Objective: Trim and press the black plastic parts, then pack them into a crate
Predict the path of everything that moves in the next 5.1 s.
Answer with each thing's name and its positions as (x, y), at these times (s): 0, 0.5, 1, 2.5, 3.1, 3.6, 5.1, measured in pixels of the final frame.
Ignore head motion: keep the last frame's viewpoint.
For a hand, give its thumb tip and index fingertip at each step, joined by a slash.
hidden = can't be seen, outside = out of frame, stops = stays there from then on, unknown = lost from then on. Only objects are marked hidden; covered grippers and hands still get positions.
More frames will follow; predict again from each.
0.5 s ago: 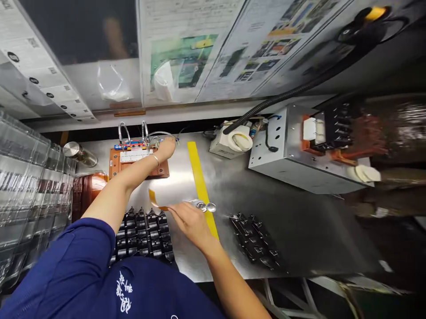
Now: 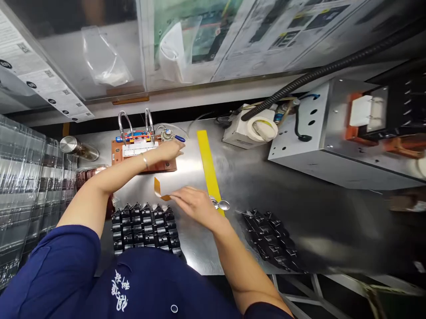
amber film strip: (160, 192) (142, 159) (141, 153) (141, 153) (139, 153) (139, 153) hidden
black plastic part: hidden hidden hidden hidden hidden (168, 198) (142, 155)
blue-handled valve lever: (180, 139) (180, 139) (180, 139) (180, 139) (180, 139) (180, 139) (179, 124)
right hand: (174, 195)/(170, 195) (158, 156)/(161, 158) (157, 151)/(162, 153) (160, 151)/(163, 153) (162, 169)/(166, 168) (165, 206)/(168, 198) (178, 123)/(180, 126)

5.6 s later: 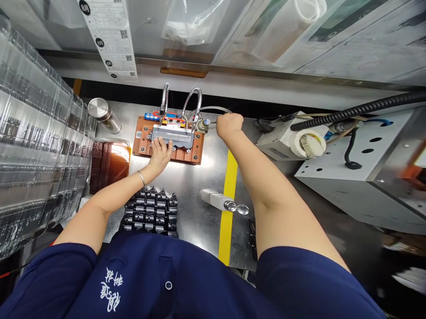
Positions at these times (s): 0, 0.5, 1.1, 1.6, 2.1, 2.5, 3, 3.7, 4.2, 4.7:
amber film strip: hidden hidden hidden hidden hidden hidden (93, 201) (65, 237) (107, 188) (172, 199)
black plastic part: (172, 137) (170, 141) (149, 205) hidden hidden hidden hidden hidden hidden hidden
left hand: (166, 154)/(171, 142) (155, 144)/(147, 137) (124, 225)/(135, 219) unknown

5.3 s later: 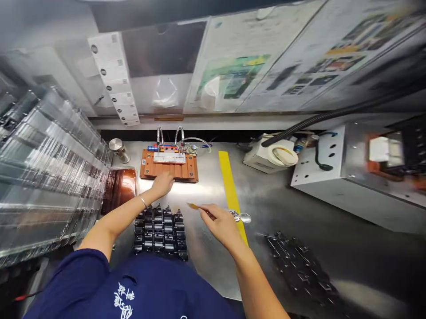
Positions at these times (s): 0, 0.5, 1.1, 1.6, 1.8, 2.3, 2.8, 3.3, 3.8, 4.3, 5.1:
amber film strip: (194, 206) (200, 197) (181, 175) (170, 160) (170, 159) (172, 159) (169, 160) (169, 160) hidden hidden hidden
black plastic part: hidden hidden hidden hidden hidden hidden (180, 232) (178, 177) (170, 161) stops
blue-handled valve lever: (204, 146) (213, 146) (206, 155) (206, 155) (206, 155) (206, 155) (206, 155) (206, 155) (206, 155) (207, 155) (203, 145)
left hand: (172, 181)/(173, 178) (210, 148)/(211, 150) (168, 171)/(165, 173) (160, 160)/(155, 161) (161, 160)/(155, 161) (160, 160)/(153, 162) (147, 172)/(147, 174) (162, 179)/(163, 175) (165, 170)/(168, 167) (166, 171)/(169, 166) (168, 172)/(169, 166)
right hand: (201, 209)/(196, 208) (208, 206)/(202, 206) (197, 171)/(197, 171) (186, 163)/(187, 165) (185, 163)/(188, 165) (184, 163)/(188, 166) (177, 215)/(185, 207) (176, 185)/(173, 176) (191, 165)/(192, 160) (208, 156)/(208, 157) (205, 144)/(204, 146)

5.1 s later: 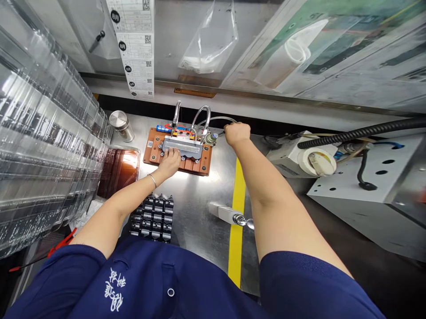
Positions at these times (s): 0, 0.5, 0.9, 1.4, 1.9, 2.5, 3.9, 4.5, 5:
black plastic part: (182, 149) (182, 148) (182, 152) (171, 204) outside outside hidden hidden hidden
clear tray of black parts: hidden hidden outside outside outside outside outside outside (6, 184)
left hand: (177, 160)/(178, 152) (181, 162)/(178, 152) (168, 158)/(157, 152) (149, 219)/(154, 209) (27, 317)/outside outside (4, 229)/outside outside outside
right hand: (230, 131)/(227, 133) (228, 138)/(227, 139) (193, 162)/(200, 152) (185, 207)/(184, 193) (120, 306)/(117, 262) (39, 272)/(56, 245) unknown

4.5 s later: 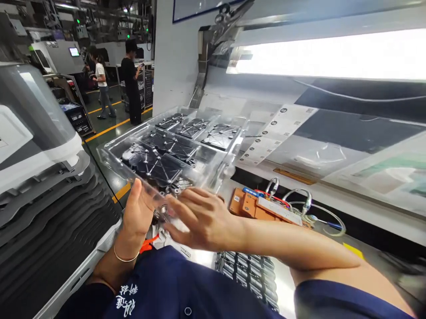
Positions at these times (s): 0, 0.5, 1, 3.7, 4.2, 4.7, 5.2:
clear tray of black parts: (176, 151) (171, 175) (179, 201) hidden hidden hidden hidden
left hand: (136, 178)/(153, 170) (125, 215)/(131, 205) outside/(112, 316) unknown
right hand: (162, 232)/(158, 211) (230, 139)/(237, 126) (267, 204)/(255, 185) unknown

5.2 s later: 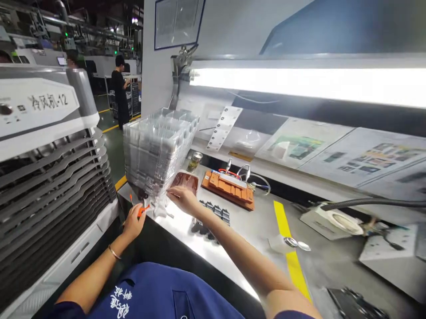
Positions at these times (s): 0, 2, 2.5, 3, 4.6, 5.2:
empty clear plastic tray: (162, 126) hidden (144, 72) hidden (159, 122) (159, 122)
left hand: (143, 212)/(143, 205) (179, 166)/(174, 158) (179, 166)/(175, 158) (179, 167)/(174, 159) (181, 188)/(181, 194) (194, 188)/(194, 187)

